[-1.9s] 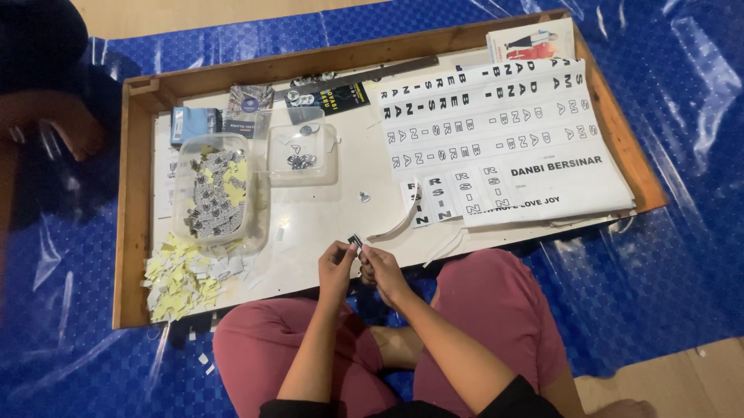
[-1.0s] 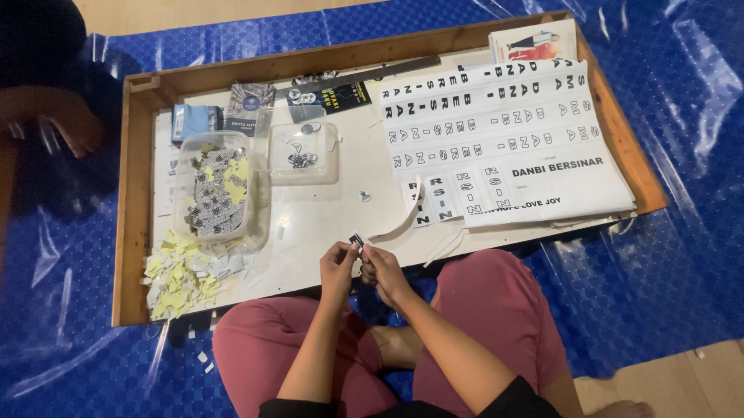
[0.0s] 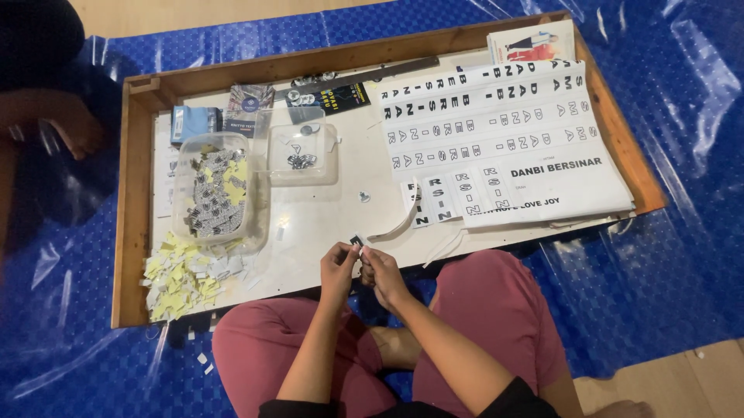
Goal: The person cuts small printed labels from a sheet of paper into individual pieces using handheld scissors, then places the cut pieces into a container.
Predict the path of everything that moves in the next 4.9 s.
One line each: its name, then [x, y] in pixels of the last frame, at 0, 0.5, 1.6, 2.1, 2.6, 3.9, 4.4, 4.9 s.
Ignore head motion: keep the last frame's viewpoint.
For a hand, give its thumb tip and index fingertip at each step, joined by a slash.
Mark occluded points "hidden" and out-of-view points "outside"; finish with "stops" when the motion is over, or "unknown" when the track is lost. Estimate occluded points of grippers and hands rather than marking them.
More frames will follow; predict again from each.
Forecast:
small black scissors (thread snips): [362, 250] [363, 248] [377, 238] [360, 248] [361, 247] [361, 247] [376, 236] [374, 237]
right hand: [365, 247]/[368, 263] [365, 246]/[370, 263] [368, 242]/[366, 242] [365, 242]/[361, 261] [366, 240]/[360, 261] [365, 242]/[364, 261] [369, 238]/[369, 247] [363, 246]/[364, 244]

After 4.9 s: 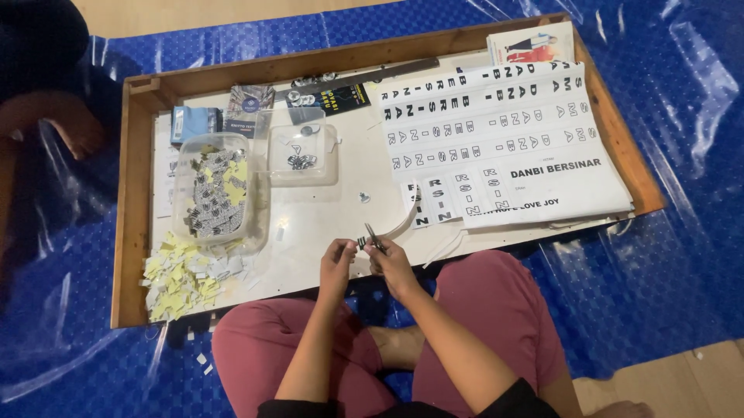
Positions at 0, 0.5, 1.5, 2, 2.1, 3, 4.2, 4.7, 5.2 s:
small black scissors (thread snips): [374, 238] [376, 239] [361, 243] stops
right hand: [363, 246]/[365, 244] [365, 245]/[366, 242] [367, 238]/[365, 260] stops

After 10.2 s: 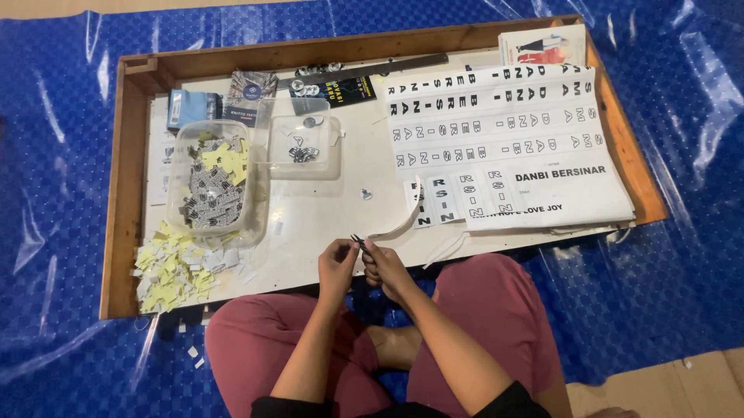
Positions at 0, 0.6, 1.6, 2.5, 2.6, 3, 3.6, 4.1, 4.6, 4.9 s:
small black scissors (thread snips): [362, 245] [361, 245] [361, 244] [380, 233] [380, 233] [381, 233] [383, 234] [381, 235] [364, 245] [367, 244]
right hand: [364, 237]/[370, 260] [364, 237]/[370, 260] [362, 238]/[371, 259] [366, 241]/[366, 240] [366, 242]/[368, 240] [369, 240]/[369, 238] [369, 241]/[369, 238] [370, 239]/[369, 243] [368, 241]/[370, 264] [370, 240]/[374, 262]

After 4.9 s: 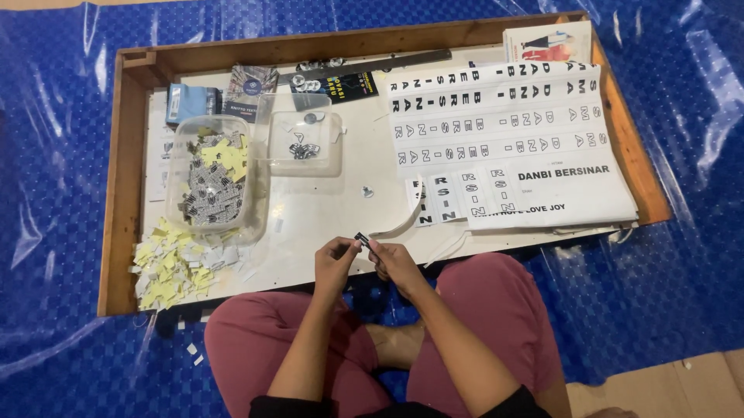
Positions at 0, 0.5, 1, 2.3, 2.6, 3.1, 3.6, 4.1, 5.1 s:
small black scissors (thread snips): [367, 244] [367, 243] [366, 243] [365, 244] [365, 243] [397, 226] [386, 235] [385, 238] [379, 242]
right hand: [371, 240]/[374, 262] [371, 240]/[376, 262] [372, 240]/[377, 261] [370, 239]/[376, 260] [371, 238]/[376, 259] [389, 233]/[390, 241] [372, 243]/[376, 243] [371, 246]/[372, 242] [371, 250]/[375, 240]

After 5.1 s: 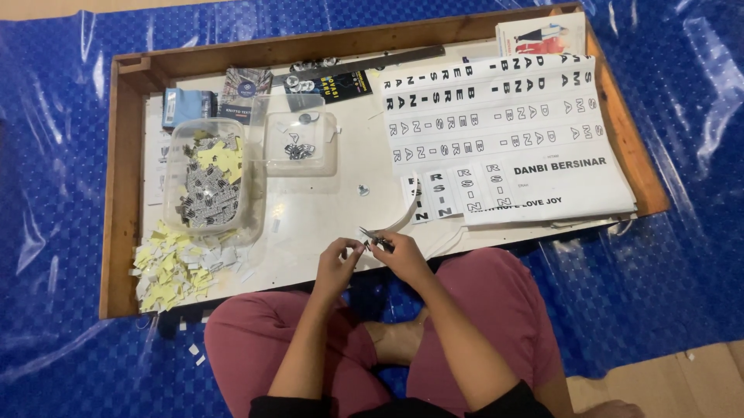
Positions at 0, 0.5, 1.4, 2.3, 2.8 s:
small black printed letter cutout: [367, 245] [366, 245] [366, 245] [362, 241] [350, 232]
left hand: [362, 248]/[362, 247] [351, 241]/[354, 238] [362, 247]/[362, 243] [355, 242]/[359, 238] [348, 241]/[349, 244]

